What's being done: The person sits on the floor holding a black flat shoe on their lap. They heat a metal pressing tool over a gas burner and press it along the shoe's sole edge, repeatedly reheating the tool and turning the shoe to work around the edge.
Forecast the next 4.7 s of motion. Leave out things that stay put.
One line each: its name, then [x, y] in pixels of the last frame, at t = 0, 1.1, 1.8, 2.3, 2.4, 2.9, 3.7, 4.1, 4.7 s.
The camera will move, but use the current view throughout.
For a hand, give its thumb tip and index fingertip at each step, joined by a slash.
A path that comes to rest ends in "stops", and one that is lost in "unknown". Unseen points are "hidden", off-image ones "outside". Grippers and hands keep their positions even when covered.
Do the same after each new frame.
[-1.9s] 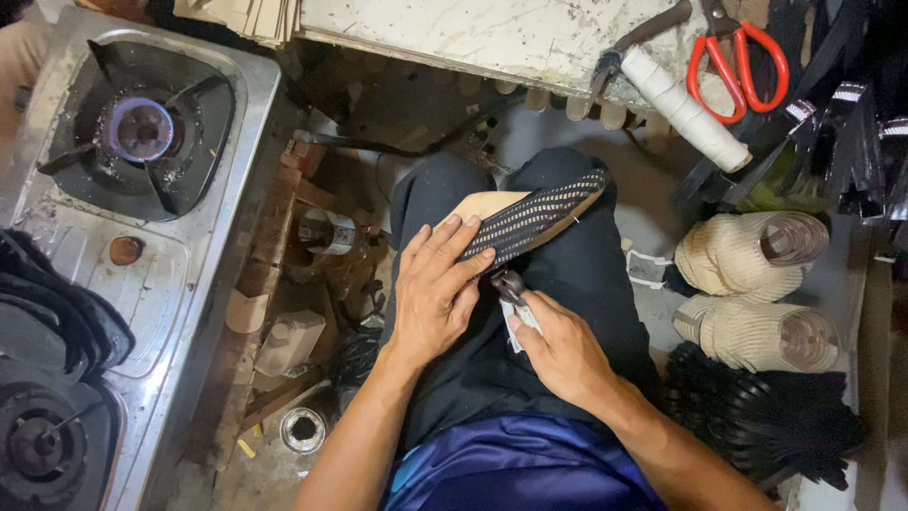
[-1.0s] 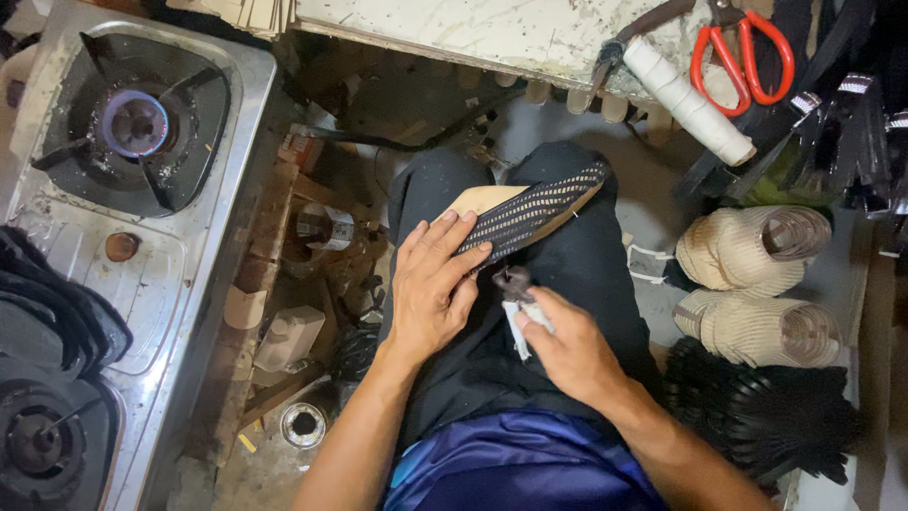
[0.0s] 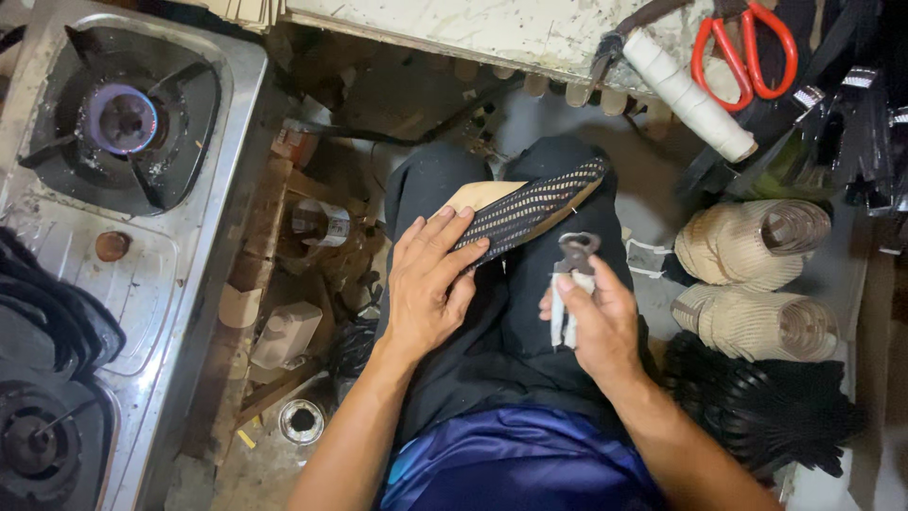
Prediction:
metal pincers with white handles: [572, 281] [504, 304] [516, 326] [591, 328] [570, 310] [529, 297] [528, 290] [569, 310] [575, 252]
left hand: [468, 270]/[481, 242] [466, 271]/[479, 242] [463, 270]/[478, 240] [459, 268]/[475, 234] [459, 269]/[473, 233] [464, 270]/[477, 240] [465, 280]/[481, 261] [460, 266]/[471, 250] [459, 242]/[473, 227]
right hand: [562, 281]/[557, 262] [506, 309]/[511, 285] [508, 356]/[514, 299] [573, 335]/[563, 310] [551, 332]/[544, 329] [526, 312]/[516, 280] [534, 307]/[531, 269] [546, 305]/[544, 280] [560, 262]/[566, 257]

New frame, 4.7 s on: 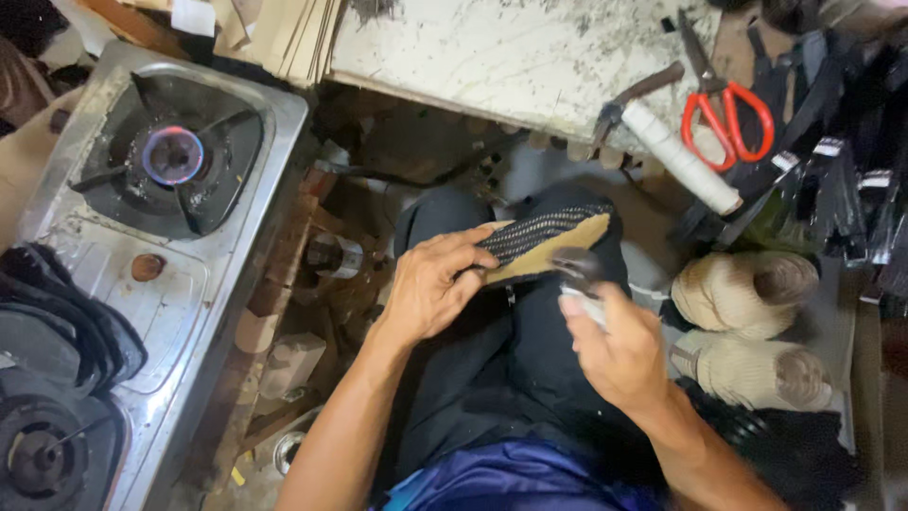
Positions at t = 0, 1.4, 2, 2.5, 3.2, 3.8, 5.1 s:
metal pincers with white handles: [582, 290] [519, 292] [538, 317] [501, 261] [504, 256] [533, 270] [518, 318]
left hand: [475, 276]/[488, 262] [484, 297]/[468, 243] [477, 293]/[475, 264] [466, 258]/[472, 241] [478, 268]/[479, 247] [479, 279]/[473, 257] [478, 284]/[478, 259]
right hand: [567, 298]/[573, 294] [516, 302]/[528, 300] [538, 333]/[529, 322] [517, 266]/[498, 235] [523, 268]/[490, 233] [528, 294]/[514, 280] [511, 325]/[496, 314]

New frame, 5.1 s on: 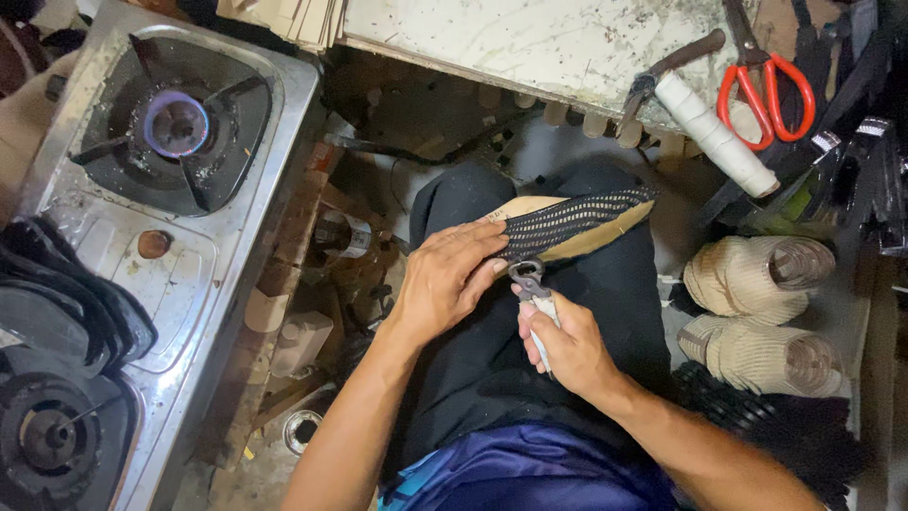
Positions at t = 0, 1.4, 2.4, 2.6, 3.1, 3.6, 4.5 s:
black woven flat shoe on a last: [556, 229] [550, 238] [567, 233] [565, 231] [537, 222] [565, 215] [552, 232]
metal pincers with white handles: [536, 302] [602, 199] [573, 100] [568, 88] [557, 127] [548, 295] [540, 318]
left hand: [500, 267]/[501, 241] [505, 283]/[504, 256] [534, 277]/[512, 251] [531, 279]/[512, 250] [503, 236]/[496, 219] [514, 231]/[508, 215] [508, 268]/[502, 251]
right hand: [530, 310]/[514, 298] [597, 219]/[621, 235] [565, 107]/[559, 115] [558, 99]/[552, 104] [542, 150]/[545, 142] [554, 301]/[530, 294] [542, 322]/[524, 322]

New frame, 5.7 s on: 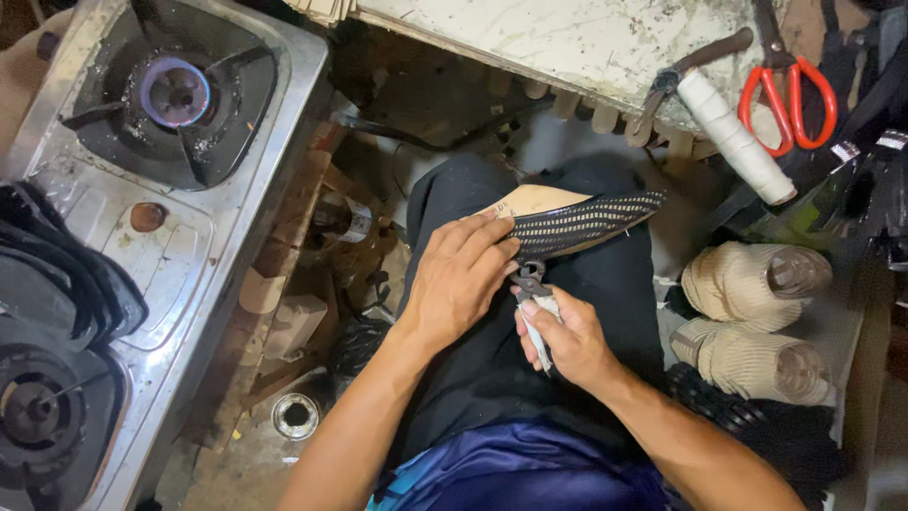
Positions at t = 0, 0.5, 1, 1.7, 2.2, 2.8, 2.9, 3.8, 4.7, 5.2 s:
black woven flat shoe on a last: [565, 224] [544, 225] [547, 233] [540, 215] [576, 220] [572, 222] [574, 224] [563, 240] [493, 331] [524, 335]
metal pincers with white handles: [536, 301] [535, 307] [549, 105] [557, 113] [673, 294] [554, 271] [555, 268] [661, 260] outside [595, 308]
left hand: [511, 270]/[513, 242] [504, 252]/[505, 224] [500, 284]/[511, 248] [507, 250]/[516, 221] [519, 256]/[519, 238] [518, 261]/[513, 218] [518, 295]/[510, 224] [493, 292]/[502, 236] [500, 322]/[502, 266] [501, 247]/[523, 261]
right hand: [529, 305]/[512, 296] [524, 324]/[525, 327] [537, 127]/[565, 135] [546, 136]/[546, 94] [621, 286]/[621, 257] [552, 279]/[565, 279] [554, 280]/[565, 278] [660, 280]/[650, 244] outside [598, 321]/[569, 313]

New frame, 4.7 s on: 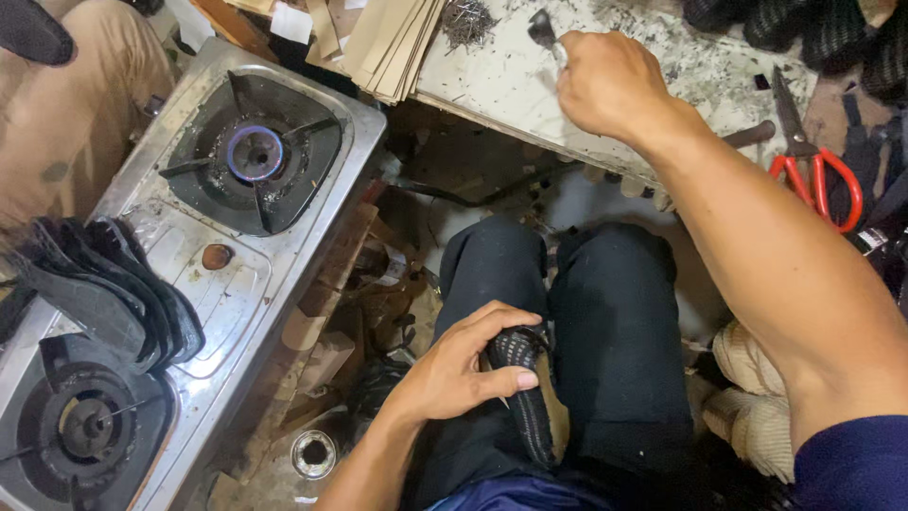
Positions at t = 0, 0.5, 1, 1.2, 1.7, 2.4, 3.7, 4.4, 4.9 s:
black woven flat shoe on a last: [522, 390] [552, 396] [593, 413] [585, 400] [582, 396] [583, 401] [589, 415] [587, 419] [581, 414]
metal pincers with white handles: [555, 48] [622, 375] [647, 405] [638, 388] [622, 386] [619, 377] [614, 389] [619, 402] [612, 392]
left hand: [529, 382]/[533, 327] [534, 310]/[553, 323] [602, 348]/[608, 316] [604, 389]/[596, 297] [598, 363]/[598, 309] [591, 367]/[611, 312] [591, 370]/[603, 335] [572, 376]/[599, 337] [571, 380]/[586, 338]
right hand: [558, 68]/[561, 57] [625, 389]/[596, 377] [652, 431]/[632, 389] [647, 416]/[632, 364] [621, 407]/[622, 356] [625, 407]/[627, 349] [617, 424]/[625, 369] [619, 421]/[616, 382] [617, 427]/[627, 413]

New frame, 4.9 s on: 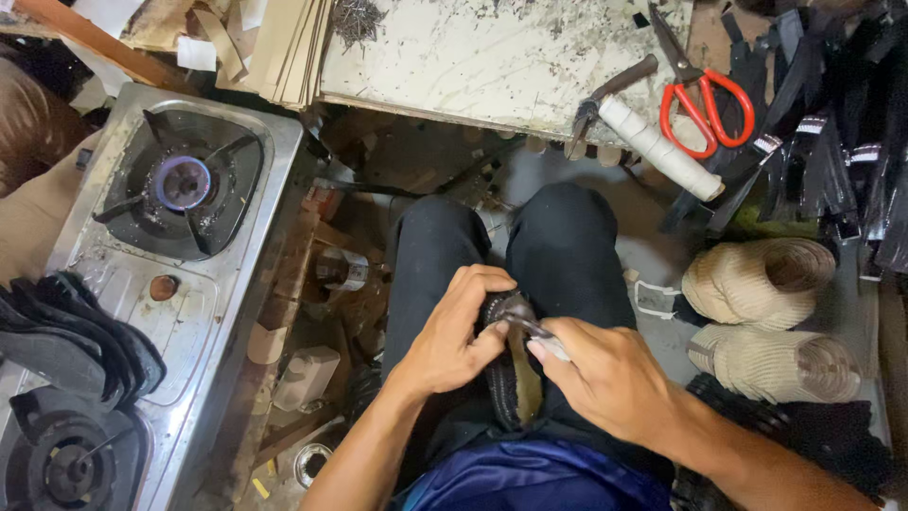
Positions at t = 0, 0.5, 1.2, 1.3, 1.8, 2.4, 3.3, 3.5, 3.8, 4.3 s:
black woven flat shoe on a last: [512, 359] [504, 353] [484, 350] [471, 326] [475, 299] [473, 294] [480, 299] [480, 304] [482, 305] [484, 297]
metal pincers with white handles: [539, 334] [576, 385] [520, 374] [519, 361] [526, 351] [507, 327] [501, 353] [513, 360] [517, 361] [499, 348]
left hand: [499, 330]/[506, 288] [471, 272]/[489, 283] [441, 287]/[460, 291] [429, 305]/[441, 296] [463, 320]/[465, 302] [465, 312]/[458, 287] [459, 336]/[464, 301] [464, 336]/[466, 303] [476, 347]/[479, 310] [461, 323]/[467, 296]
right hand: [547, 365]/[556, 350] [540, 374]/[540, 353] [512, 381]/[530, 384] [518, 378]/[536, 389] [529, 361]/[512, 361] [520, 355]/[499, 295] [505, 369]/[493, 322] [508, 380]/[502, 365] [522, 387]/[512, 358] [500, 359]/[493, 317]

